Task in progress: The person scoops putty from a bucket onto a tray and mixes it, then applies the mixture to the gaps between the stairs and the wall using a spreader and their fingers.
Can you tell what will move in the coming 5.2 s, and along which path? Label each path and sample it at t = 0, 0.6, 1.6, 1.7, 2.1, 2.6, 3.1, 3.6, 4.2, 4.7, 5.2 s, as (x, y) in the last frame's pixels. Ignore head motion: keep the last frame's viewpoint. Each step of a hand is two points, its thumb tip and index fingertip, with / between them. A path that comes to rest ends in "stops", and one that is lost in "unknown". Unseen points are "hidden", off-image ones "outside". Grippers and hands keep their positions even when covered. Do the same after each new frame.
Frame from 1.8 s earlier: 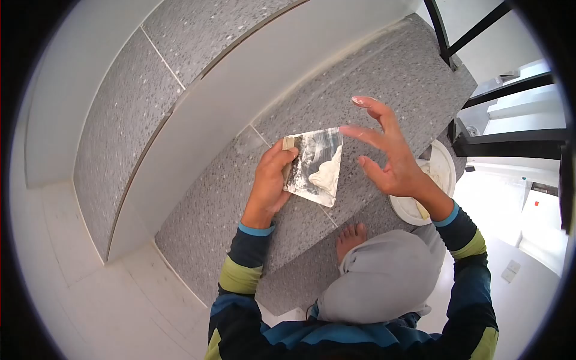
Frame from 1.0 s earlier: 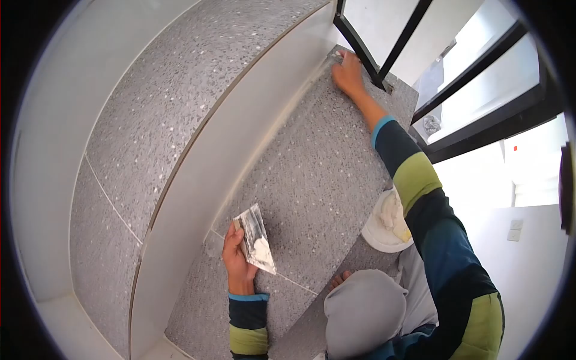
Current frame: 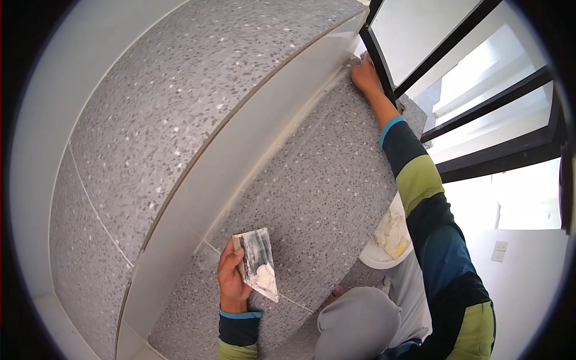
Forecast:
metal putty scraper blade: (256, 262) (255, 262) (255, 256) (259, 254) (270, 263) (285, 282) (277, 281) (258, 263) (245, 273) stops
left hand: (239, 249)/(250, 230) (237, 247)/(248, 231) (237, 244)/(248, 225) (242, 247)/(252, 227) (248, 260)/(260, 242) (253, 274)/(264, 254) (246, 273)/(259, 257) (242, 256)/(251, 235) (227, 252)/(235, 246) (230, 251)/(235, 240) (229, 252)/(236, 241)
right hand: (356, 63)/(367, 49) (352, 57)/(366, 49) (336, 108)/(346, 75) (335, 174)/(338, 110) (345, 282)/(315, 280) (347, 296)/(302, 309) (360, 272)/(314, 293) (342, 275)/(333, 279) (354, 80)/(356, 67) (341, 74)/(349, 65) (351, 63)/(352, 54)

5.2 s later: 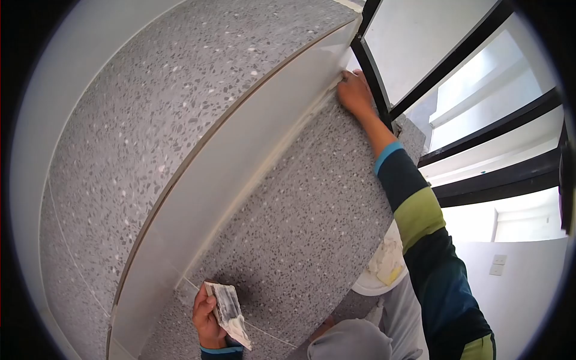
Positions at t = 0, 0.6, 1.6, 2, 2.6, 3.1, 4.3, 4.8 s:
metal putty scraper blade: (228, 312) (227, 311) (227, 310) (227, 309) (227, 310) (228, 310) (249, 327) (211, 346)
left hand: (208, 295)/(215, 282) (205, 293)/(212, 280) (206, 295)/(218, 278) (206, 296)/(217, 277) (206, 298)/(219, 276) (206, 295)/(219, 278) (228, 322)/(243, 317) (197, 339)/(202, 335)
right hand: (342, 80)/(343, 69) (338, 83)/(343, 71) (308, 144)/(319, 105) (336, 80)/(357, 61) (335, 93)/(359, 70) (330, 87)/(352, 65) (288, 352)/outside (283, 355)/outside

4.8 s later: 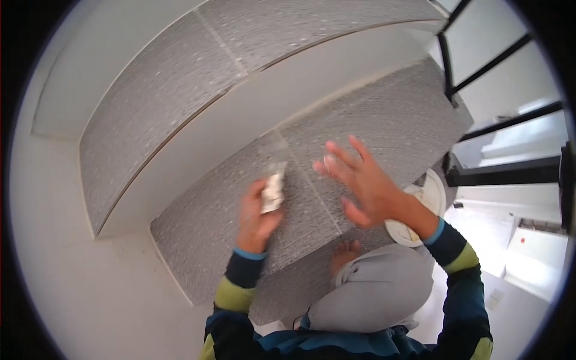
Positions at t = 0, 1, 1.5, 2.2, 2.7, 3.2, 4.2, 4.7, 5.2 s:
metal putty scraper blade: (274, 188) (235, 194) (245, 192) (258, 198) (243, 193) (243, 198) (242, 200) (257, 198) (271, 197)
left hand: (264, 176)/(273, 172) (220, 183)/(235, 166) (232, 183)/(245, 173) (238, 188)/(250, 176) (221, 184)/(233, 172) (224, 186)/(233, 177) (223, 185)/(235, 173) (242, 188)/(257, 177) (261, 188)/(271, 185)
right hand: (353, 196)/(324, 166) (301, 133)/(317, 102) (281, 204)/(252, 164) (302, 191)/(264, 183) (288, 170)/(263, 166) (281, 131)/(254, 136) (310, 122)/(283, 132) (302, 192)/(259, 190) (324, 227)/(285, 207)

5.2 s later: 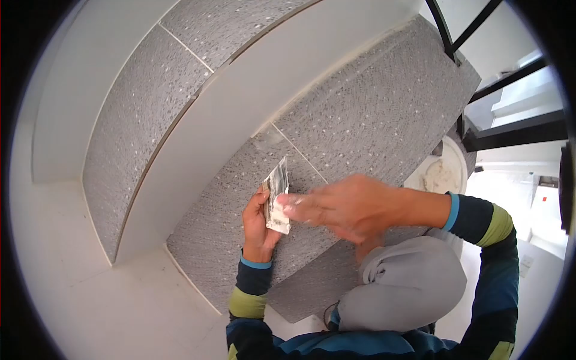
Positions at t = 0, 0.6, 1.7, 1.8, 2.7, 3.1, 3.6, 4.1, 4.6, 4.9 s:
metal putty scraper blade: (277, 195) (277, 199) (235, 188) (235, 188) (258, 191) (347, 168) (433, 192) (417, 210) (411, 204) (411, 203)
left hand: (264, 188)/(275, 182) (256, 189)/(268, 173) (219, 184)/(224, 166) (219, 185)/(224, 167) (243, 190)/(253, 178) (334, 157)/(349, 150) (429, 174)/(435, 173) (411, 199)/(419, 194) (402, 197)/(407, 192) (399, 196)/(404, 191)
right hand: (337, 221)/(288, 208) (333, 198)/(288, 191) (287, 117)/(302, 90) (276, 132)/(292, 102) (311, 217)/(276, 186) (406, 209)/(401, 169) (459, 199)/(461, 187) (445, 209)/(458, 197) (449, 210)/(450, 207) (447, 208)/(447, 202)

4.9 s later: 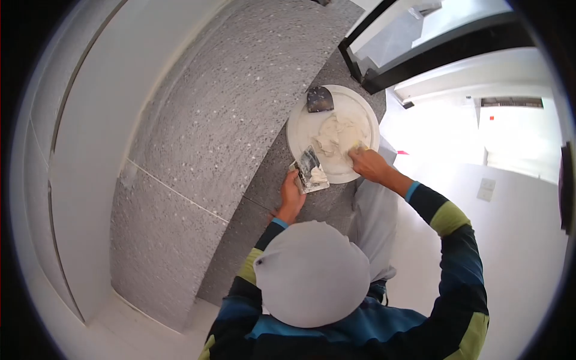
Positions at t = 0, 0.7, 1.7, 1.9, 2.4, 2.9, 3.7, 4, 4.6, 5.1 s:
metal putty scraper blade: (311, 171) (308, 176) (287, 217) (289, 212) (273, 209) (273, 241) (276, 240) (274, 237) (278, 236) (274, 215)
yellow plastic spreader: (356, 150) (356, 138) (310, 105) (313, 101) (287, 184) (252, 171) (168, 211) (177, 185) (191, 166) (294, 205)
left hand: (293, 168)/(300, 159) (286, 174)/(288, 168) (277, 247)/(259, 235) (277, 238)/(259, 226) (264, 225)/(256, 215) (277, 248)/(262, 249) (272, 263)/(256, 256) (272, 259)/(258, 253) (275, 256)/(260, 246) (271, 225)/(264, 217)
right hand: (358, 162)/(356, 156) (365, 138)/(360, 133) (315, 97)/(300, 107) (317, 91)/(300, 96) (293, 151)/(277, 180) (253, 144)/(245, 157) (175, 190)/(173, 187) (189, 182)/(186, 176) (199, 150)/(195, 150) (299, 179)/(290, 192)

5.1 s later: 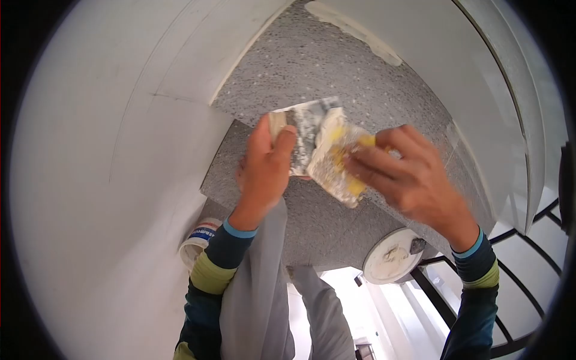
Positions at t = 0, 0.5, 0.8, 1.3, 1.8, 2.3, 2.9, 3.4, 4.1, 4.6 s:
metal putty scraper blade: (306, 134) (284, 127) (280, 126) (283, 131) (284, 132) (336, 152) (305, 142) (269, 125) (287, 115) (261, 127)
yellow plastic spreader: (344, 163) (398, 65) (406, 82) (431, 99) (444, 116) (381, 176) (369, 150) (305, 10) (332, 135) (321, 31)
left hand: (294, 128)/(302, 121) (258, 118)/(266, 105) (251, 118)/(256, 103) (256, 123)/(260, 106) (257, 126)/(263, 108) (312, 148)/(312, 137) (281, 129)/(289, 119) (240, 118)/(248, 109) (260, 114)/(273, 104) (235, 120)/(253, 102)
right hand: (374, 173)/(361, 159) (408, 87)/(406, 75) (423, 98)/(421, 93) (441, 118)/(441, 120) (447, 133)/(447, 128) (395, 179)/(385, 166) (395, 146)/(374, 138) (316, 26)/(318, 22) (341, 132)/(318, 107) (338, 33)/(325, 23)

